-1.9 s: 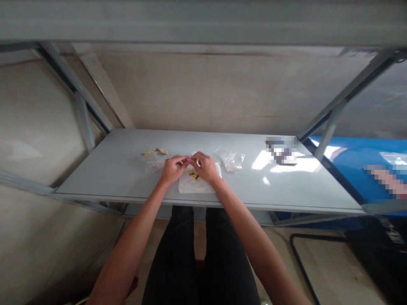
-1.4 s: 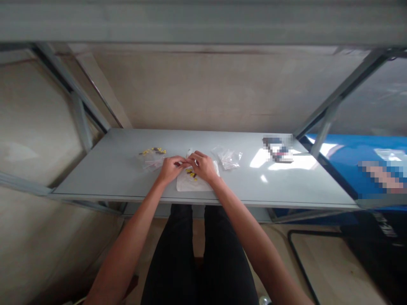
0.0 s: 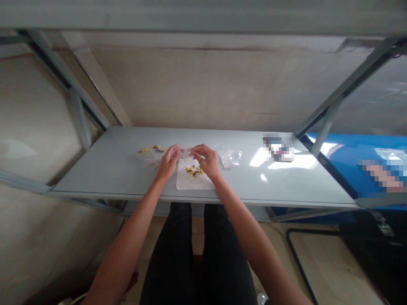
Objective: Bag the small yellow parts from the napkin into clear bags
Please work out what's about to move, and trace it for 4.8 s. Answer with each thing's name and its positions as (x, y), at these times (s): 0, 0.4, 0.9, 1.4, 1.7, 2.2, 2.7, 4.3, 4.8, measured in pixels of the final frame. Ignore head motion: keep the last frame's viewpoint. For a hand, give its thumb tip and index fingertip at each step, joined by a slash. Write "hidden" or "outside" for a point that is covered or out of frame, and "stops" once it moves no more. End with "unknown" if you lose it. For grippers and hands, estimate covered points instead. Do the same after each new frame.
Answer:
small clear zip bag: (186, 156) (187, 156) (184, 154) (188, 159) (189, 160) (193, 161) (195, 157) hidden hidden
small clear zip bag: hidden hidden hidden hidden hidden hidden hidden (173, 146) (183, 151)
left hand: (179, 150)/(181, 146) (183, 153)/(182, 145) (176, 149)/(172, 144) (178, 150)/(178, 147) (177, 149)/(177, 149) (186, 159)/(186, 158) (189, 162)/(187, 153) (171, 143)/(172, 143) (185, 147)/(181, 146)
right hand: (192, 152)/(191, 152) (192, 153)/(190, 153) (192, 152)/(197, 151) (198, 158)/(199, 159) (199, 160)/(201, 162) (201, 160)/(202, 161) (201, 160)/(202, 162) (194, 142)/(193, 146) (188, 150)/(187, 153)

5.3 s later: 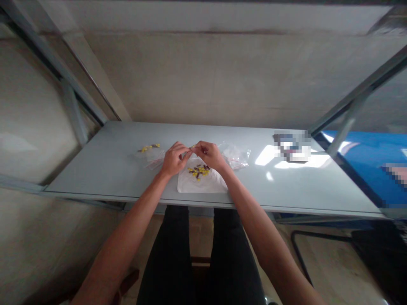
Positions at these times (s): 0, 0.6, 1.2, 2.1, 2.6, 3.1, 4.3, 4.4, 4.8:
small clear zip bag: (192, 148) (192, 145) (191, 142) (192, 150) (195, 147) (218, 146) hidden hidden hidden
left hand: (193, 152)/(192, 156) (190, 151)/(192, 151) (185, 145)/(182, 136) (184, 148)/(183, 144) (191, 157)/(190, 151) (180, 147)/(181, 146) (178, 143)/(179, 144) (179, 142)/(183, 144) (183, 149)/(185, 147)
right hand: (193, 149)/(196, 153) (196, 150)/(196, 142) (201, 144)/(199, 138) (201, 158)/(201, 157) (203, 151)/(204, 151) (219, 140)/(219, 140) (182, 158)/(182, 159) (180, 159)/(182, 158) (188, 153)/(187, 155)

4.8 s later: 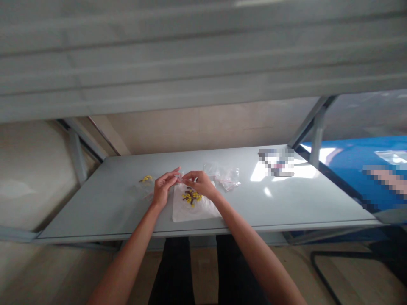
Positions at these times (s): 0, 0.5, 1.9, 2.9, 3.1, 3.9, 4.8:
small clear zip bag: (181, 177) (184, 177) (186, 178) (183, 177) (183, 178) (209, 170) hidden
left hand: (178, 178)/(179, 175) (181, 178)/(181, 177) (183, 178)/(184, 176) (176, 173)/(173, 169) (171, 171)/(173, 170) (183, 179)/(183, 177) (172, 175)/(176, 172)
right hand: (183, 180)/(182, 182) (187, 177)/(187, 177) (193, 175)/(188, 172) (189, 178)/(190, 179) (191, 177)/(191, 178) (209, 164)/(208, 161) (194, 178)/(189, 179)

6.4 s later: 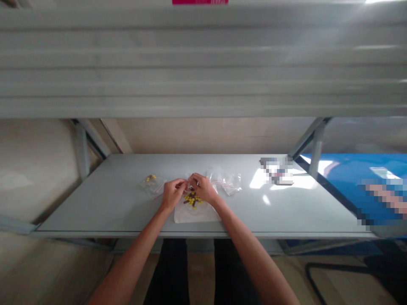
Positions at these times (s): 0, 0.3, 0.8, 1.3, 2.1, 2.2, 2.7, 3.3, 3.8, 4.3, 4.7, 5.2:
small clear zip bag: (189, 179) (189, 177) (192, 172) (186, 174) (186, 182) (186, 182) (208, 177) hidden hidden hidden hidden hidden
small clear zip bag: hidden hidden hidden hidden hidden hidden hidden (165, 179) (183, 182) (187, 184) (184, 185) (183, 176)
left hand: (188, 182)/(189, 184) (188, 180)/(190, 182) (186, 180)/(183, 168) (181, 178)/(179, 172) (178, 175)/(179, 174) (178, 176)/(180, 174) (176, 181)/(178, 180) (167, 180)/(171, 176) (185, 182)/(187, 181) (187, 186)/(188, 189) (180, 185)/(182, 188) (179, 176)/(178, 171)
right hand: (191, 179)/(191, 185) (194, 178)/(199, 179) (199, 171)/(196, 172) (192, 179)/(193, 174) (192, 183)/(189, 185) (192, 181)/(190, 182) (212, 171)/(212, 160) (191, 180)/(187, 180) (186, 181)/(187, 185) (187, 182)/(191, 189) (188, 185)/(191, 191) (196, 178)/(192, 176)

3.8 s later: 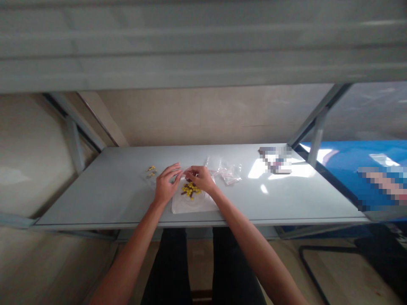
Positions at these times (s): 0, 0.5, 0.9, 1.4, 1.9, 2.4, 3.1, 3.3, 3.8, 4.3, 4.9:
small clear zip bag: (181, 174) (185, 175) (182, 176) (181, 168) (183, 169) (186, 172) (194, 175) (210, 166) hidden hidden hidden
small clear zip bag: hidden hidden hidden hidden hidden hidden hidden hidden hidden (167, 168) (181, 172)
left hand: (183, 174)/(185, 173) (185, 177)/(186, 181) (178, 177)/(180, 179) (176, 168)/(176, 162) (178, 170)/(177, 165) (175, 169)/(176, 166) (187, 179)/(186, 183) (169, 170)/(172, 170) (165, 174)/(167, 168) (166, 168)/(168, 165) (180, 173)/(177, 161)
right hand: (185, 172)/(185, 177) (186, 173)/(189, 181) (186, 176)/(190, 183) (194, 169)/(190, 168) (190, 171)/(191, 165) (192, 172)/(195, 172) (198, 169)/(200, 171) (211, 162)/(215, 159) (205, 164)/(202, 162) (192, 171)/(188, 172) (184, 174)/(182, 178)

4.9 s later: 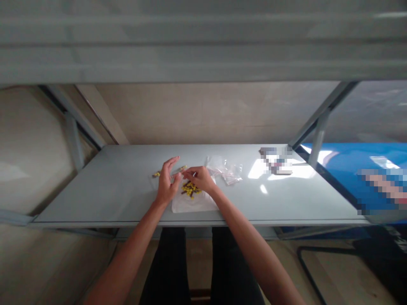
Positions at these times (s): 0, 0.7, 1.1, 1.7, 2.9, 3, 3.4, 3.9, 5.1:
small clear zip bag: (181, 170) (184, 172) (183, 169) (182, 167) (211, 167) (210, 167) hidden hidden hidden
small clear zip bag: (156, 177) (156, 177) (156, 177) (156, 177) (156, 177) (156, 177) (162, 174) (176, 173) (187, 174)
left hand: (180, 172)/(177, 159) (180, 174)/(180, 178) (178, 169)/(179, 165) (174, 166)/(176, 163) (166, 172)/(169, 165) (164, 175)/(168, 165) (160, 172)/(161, 162) (174, 167)/(170, 168) (188, 174)/(187, 177)
right hand: (184, 173)/(182, 177) (188, 174)/(189, 179) (194, 169)/(189, 163) (195, 171)/(192, 169) (212, 160)/(213, 151) (216, 160)/(219, 150) (207, 163)/(203, 158) (180, 177)/(181, 180) (186, 169)/(189, 173)

